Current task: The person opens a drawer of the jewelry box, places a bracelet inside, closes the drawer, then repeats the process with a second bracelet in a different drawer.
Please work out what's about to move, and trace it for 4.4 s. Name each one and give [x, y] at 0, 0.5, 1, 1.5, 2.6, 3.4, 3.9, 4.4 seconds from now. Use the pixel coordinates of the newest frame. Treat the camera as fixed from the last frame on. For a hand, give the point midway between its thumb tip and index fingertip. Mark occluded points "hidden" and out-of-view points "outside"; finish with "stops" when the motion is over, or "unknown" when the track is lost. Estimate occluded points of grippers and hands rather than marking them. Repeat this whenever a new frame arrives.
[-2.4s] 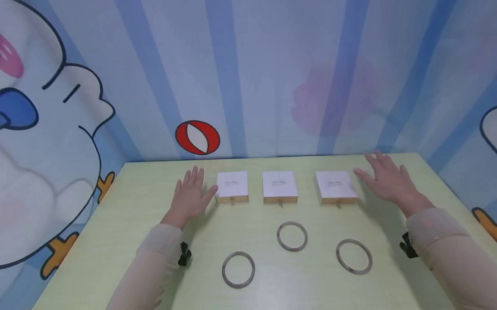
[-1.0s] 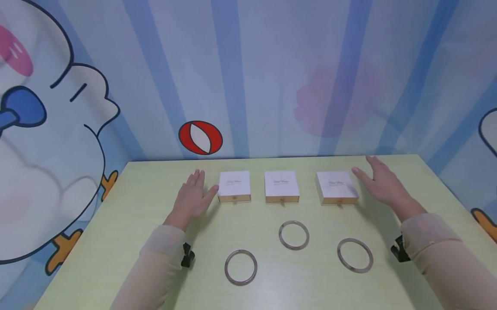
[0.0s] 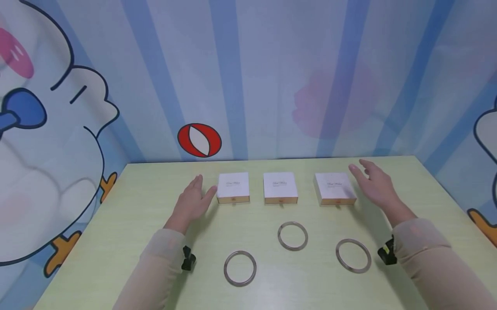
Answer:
right hand: [347, 161] [340, 161] [334, 161] [326, 162] [309, 167] [299, 168] [291, 171] [278, 175]

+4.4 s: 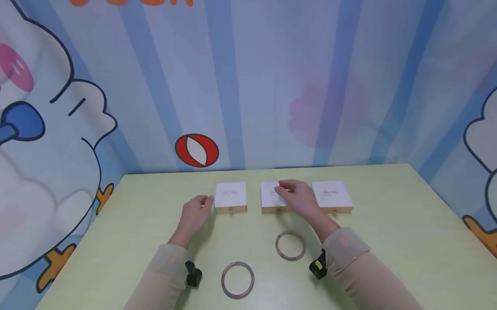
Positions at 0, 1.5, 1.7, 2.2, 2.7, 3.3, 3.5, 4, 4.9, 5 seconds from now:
left hand: [212, 193] [215, 195] [215, 195] [218, 196] [218, 196] [216, 200] stops
right hand: [275, 183] [253, 188] [251, 188] [246, 193] [244, 198] [244, 198] [244, 198] [244, 200] [240, 202] [240, 202]

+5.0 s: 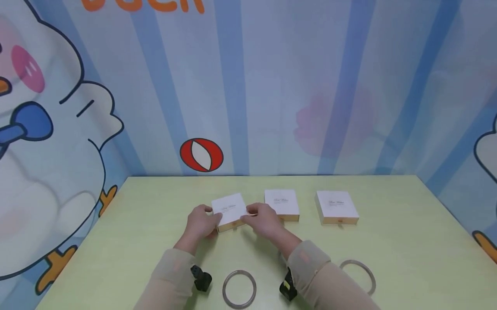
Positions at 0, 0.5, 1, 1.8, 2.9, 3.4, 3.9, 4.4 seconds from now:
right hand: [244, 208] [244, 216] [240, 223] [238, 227] [240, 229] stops

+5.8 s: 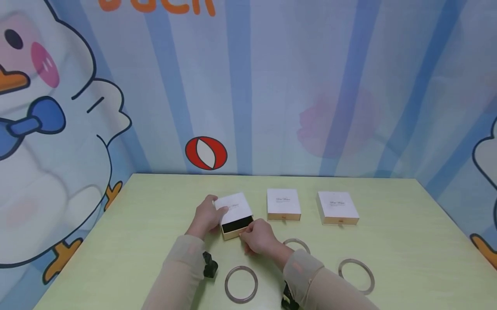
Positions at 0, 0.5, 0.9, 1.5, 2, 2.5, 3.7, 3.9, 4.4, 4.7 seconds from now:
right hand: [242, 233] [243, 233] [243, 234] [243, 236] [244, 237] [245, 238] [246, 242] stops

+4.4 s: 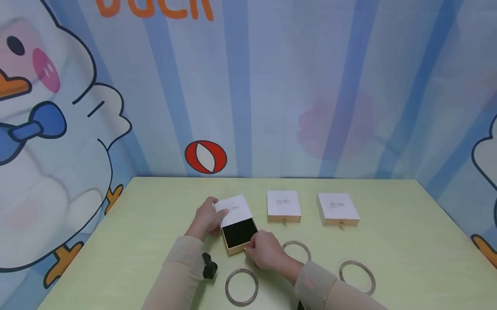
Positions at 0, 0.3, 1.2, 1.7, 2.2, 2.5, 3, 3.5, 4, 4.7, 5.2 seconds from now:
right hand: [248, 246] [249, 247] [248, 249] [248, 250] [248, 253] [248, 253] [248, 253] [249, 253] [249, 255] [243, 266] [243, 267]

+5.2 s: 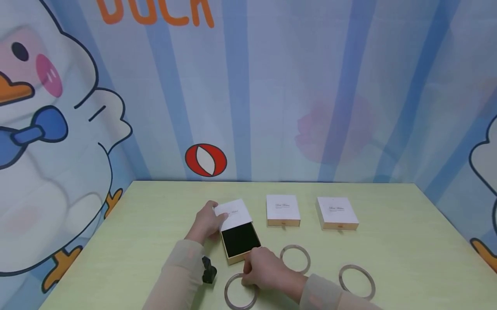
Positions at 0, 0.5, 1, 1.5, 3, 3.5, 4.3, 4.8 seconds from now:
gray bangle bracelet: [241, 292] [242, 292] [242, 291] [243, 290] [241, 285] [241, 284] [241, 280] [240, 276]
right hand: [243, 271] [244, 269] [245, 268] [246, 267] [247, 265] [246, 264] [247, 261] [245, 255]

